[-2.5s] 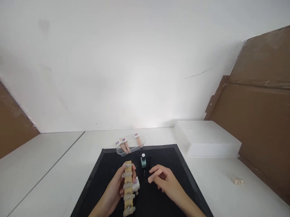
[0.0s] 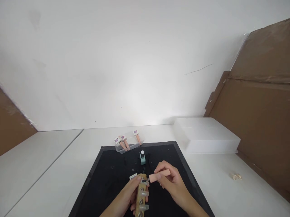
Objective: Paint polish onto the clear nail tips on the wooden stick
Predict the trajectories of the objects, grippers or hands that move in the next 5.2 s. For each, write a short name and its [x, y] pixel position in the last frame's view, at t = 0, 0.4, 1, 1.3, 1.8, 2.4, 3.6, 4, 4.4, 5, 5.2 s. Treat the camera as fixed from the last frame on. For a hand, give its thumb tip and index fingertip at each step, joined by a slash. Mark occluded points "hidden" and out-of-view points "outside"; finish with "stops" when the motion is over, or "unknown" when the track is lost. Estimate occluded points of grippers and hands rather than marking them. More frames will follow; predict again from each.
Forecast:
right hand: [156, 173]/[156, 176] [156, 173]/[156, 175] [159, 170]/[159, 174] [156, 174]/[156, 177] [158, 175]/[157, 178] [157, 176]/[156, 179] [159, 173]/[161, 179] [157, 174]/[156, 178] [157, 172]/[156, 176] [155, 170]/[155, 175] [155, 171]/[157, 177]

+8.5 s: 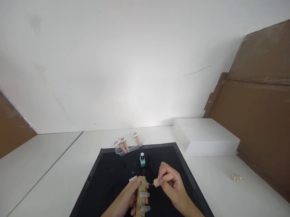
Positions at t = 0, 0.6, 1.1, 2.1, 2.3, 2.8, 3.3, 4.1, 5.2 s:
pink nail polish brush cap: [162, 180] [160, 180] [161, 178] [160, 177] [160, 177] [157, 176] [156, 180] [157, 181] [159, 181]
left hand: [142, 175]/[149, 187] [144, 175]/[148, 187] [142, 175]/[147, 186] [142, 175]/[146, 187] [141, 174]/[146, 187] [141, 172]/[147, 186] [142, 171]/[147, 192] [141, 171]/[147, 185] [142, 173]/[145, 180]
right hand: [157, 177]/[161, 185] [156, 179]/[158, 184] [158, 177]/[159, 181] [156, 175]/[159, 180] [156, 175]/[158, 177] [158, 177]/[153, 176] [154, 177]/[154, 185] stops

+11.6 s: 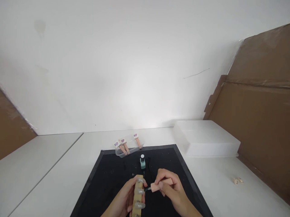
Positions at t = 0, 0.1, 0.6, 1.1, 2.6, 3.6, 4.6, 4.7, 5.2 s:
pink nail polish brush cap: [160, 185] [160, 185] [159, 185] [160, 187] [159, 185] [160, 181] stops
right hand: [157, 181]/[156, 189] [157, 181]/[155, 189] [156, 182]/[155, 189] [157, 180]/[156, 190] [155, 175]/[155, 186] [158, 171]/[156, 181] [157, 172]/[157, 181] [157, 171]/[158, 180] [158, 174]/[157, 183]

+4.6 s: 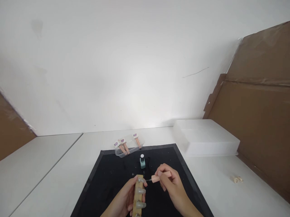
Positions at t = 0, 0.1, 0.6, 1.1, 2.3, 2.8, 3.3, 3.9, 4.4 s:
wooden stick with clear nail tips: [138, 198] [138, 198] [138, 198] [134, 194] [137, 186] stops
left hand: [140, 173]/[146, 186] [140, 173]/[147, 186] [140, 173]/[147, 186] [134, 170]/[142, 178] [139, 187]/[141, 175] [139, 192]/[138, 179] [140, 193]/[138, 182] [141, 191]/[139, 182] [142, 189]/[139, 181]
right hand: [156, 170]/[157, 179] [157, 169]/[158, 178] [157, 172]/[157, 181] [157, 168]/[157, 176] [160, 170]/[158, 177] stops

